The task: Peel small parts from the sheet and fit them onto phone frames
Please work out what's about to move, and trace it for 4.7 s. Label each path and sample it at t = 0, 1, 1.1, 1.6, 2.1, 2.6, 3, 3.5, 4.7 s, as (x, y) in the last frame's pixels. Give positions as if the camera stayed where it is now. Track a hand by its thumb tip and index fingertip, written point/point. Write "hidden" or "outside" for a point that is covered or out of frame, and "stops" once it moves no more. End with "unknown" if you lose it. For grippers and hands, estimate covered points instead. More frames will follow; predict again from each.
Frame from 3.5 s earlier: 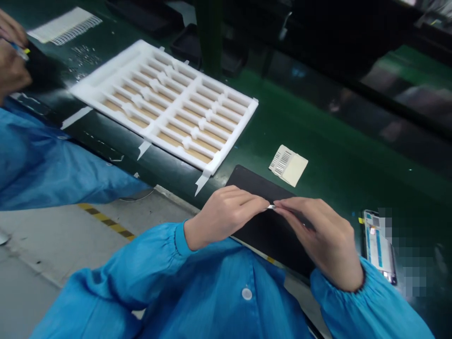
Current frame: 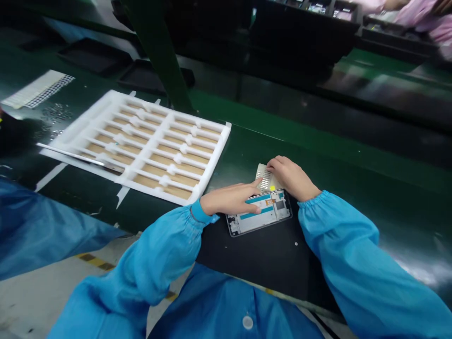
phone frame with blue strips: (259, 213) (264, 226) (269, 228) (274, 228) (275, 227) (270, 227) (252, 225) (250, 224) (251, 247)
left hand: (261, 211)/(261, 202) (263, 228)/(272, 218) (270, 235)/(277, 226) (266, 230)/(277, 231) (270, 226)/(277, 225) (259, 232)/(274, 231) (264, 210)/(269, 210) (261, 209)/(266, 209) (239, 249)/(251, 245)
right hand: (270, 170)/(268, 172) (285, 236)/(285, 234) (284, 233)/(285, 233) (291, 236)/(294, 235) (297, 236)/(295, 239) (295, 246)/(281, 235) (268, 172)/(266, 175) (268, 168)/(267, 171) (271, 246)/(266, 248)

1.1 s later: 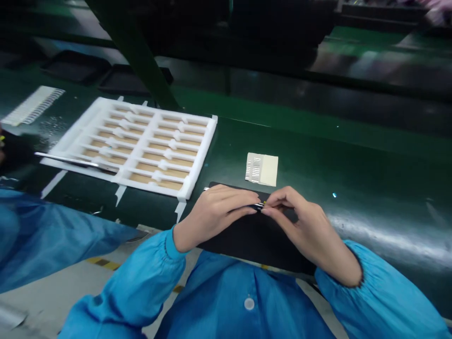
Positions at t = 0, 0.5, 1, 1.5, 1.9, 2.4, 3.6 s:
phone frame with blue strips: (251, 205) (254, 204) (256, 204) (253, 205) (241, 207) (241, 209) (238, 224)
left hand: (253, 211)/(260, 203) (250, 208)/(259, 207) (254, 205)/(260, 203) (245, 212)/(258, 209) (251, 193)/(257, 193) (250, 193)/(255, 193) (226, 228)/(237, 223)
right hand: (266, 208)/(266, 207) (272, 210)/(274, 208) (280, 211)/(276, 213) (279, 221)/(264, 212) (255, 158)/(253, 161) (254, 154)/(253, 157) (253, 221)/(250, 223)

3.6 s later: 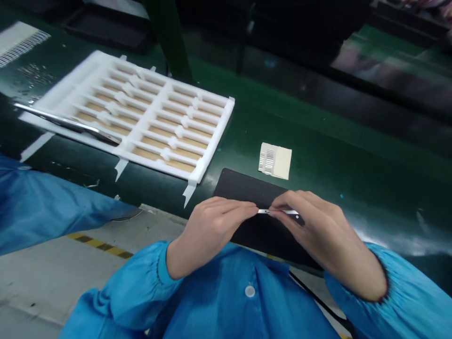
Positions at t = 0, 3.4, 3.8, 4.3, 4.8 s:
phone frame with blue strips: (258, 212) hidden (97, 122) (97, 122) hidden
phone frame with blue strips: hidden hidden (340, 229) (322, 222) (322, 223)
black plastic tray: hidden hidden (344, 228) (321, 214) (321, 214)
left hand: (246, 214)/(258, 210) (384, 261)/(367, 218) (336, 207)/(323, 191) (317, 226)/(319, 202) (309, 225)/(304, 219)

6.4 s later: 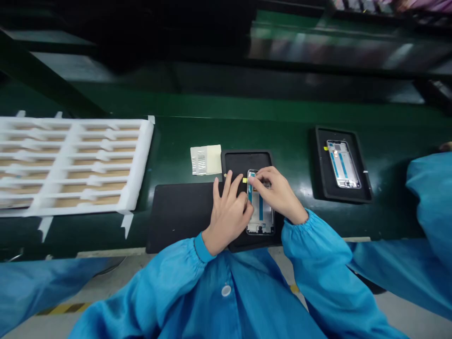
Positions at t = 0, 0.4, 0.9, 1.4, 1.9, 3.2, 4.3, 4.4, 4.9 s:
phone frame with blue strips: (261, 202) (261, 202) (261, 202) (256, 199) (286, 198) (379, 168) (388, 166) (388, 166) (381, 165)
left hand: (247, 202)/(244, 207) (247, 201)/(245, 207) (248, 201)/(246, 204) (252, 200)/(248, 209) (287, 193)/(263, 189) (275, 202)/(275, 198) (274, 204)/(277, 201) (274, 204)/(278, 201) (232, 210)/(234, 204)
right hand: (251, 178)/(253, 186) (256, 184)/(256, 189) (262, 181)/(262, 184) (267, 200)/(268, 192) (310, 210)/(309, 194) (403, 172)/(414, 171) (365, 169)/(364, 166) (359, 170)/(359, 166) (372, 166)/(377, 164)

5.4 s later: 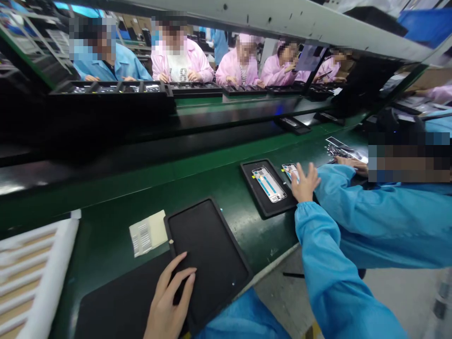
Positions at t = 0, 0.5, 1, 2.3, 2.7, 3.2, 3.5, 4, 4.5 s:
black plastic tray: (207, 258) (207, 258) (210, 258) (107, 175) stops
black plastic tray: (268, 186) (268, 186) (268, 186) (268, 186) (267, 189) (173, 171) (157, 169) (146, 172) (146, 172)
phone frame with blue strips: (268, 185) (268, 185) (268, 185) (234, 204) (148, 267) (143, 327) (144, 334) (144, 283) (150, 283)
left hand: (190, 278)/(194, 270) (180, 279)/(173, 275) (188, 293)/(178, 307) (182, 221)/(179, 203) (135, 266)/(142, 248) (126, 325)/(144, 312) (128, 326)/(150, 311) (142, 268)/(155, 255) (145, 268)/(158, 261)
right hand: (291, 176)/(293, 167) (296, 177)/(299, 176) (290, 184)/(291, 180) (231, 226)/(246, 208) (251, 206)/(261, 199) (193, 175)/(194, 174) (178, 181)/(176, 181) (147, 224)/(147, 229) (143, 216)/(146, 219)

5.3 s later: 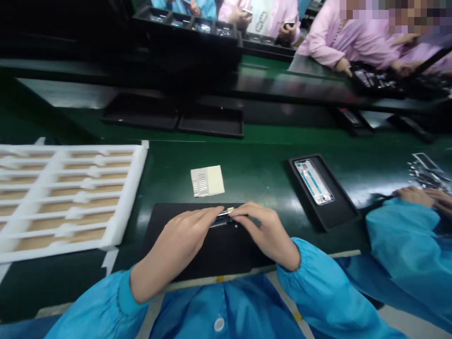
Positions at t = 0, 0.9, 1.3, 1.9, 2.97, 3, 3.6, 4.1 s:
phone frame with blue strips: (219, 218) (224, 219) (229, 222) (220, 230) (219, 226) (219, 226) (211, 226) (192, 225)
left hand: (211, 224)/(224, 211) (223, 230)/(230, 221) unknown
right hand: (235, 216)/(228, 216) outside (249, 220)/(243, 214) (249, 224)/(249, 222) (241, 231)/(227, 228) (241, 230)/(227, 228) (221, 194)/(217, 191) (196, 179)/(195, 183)

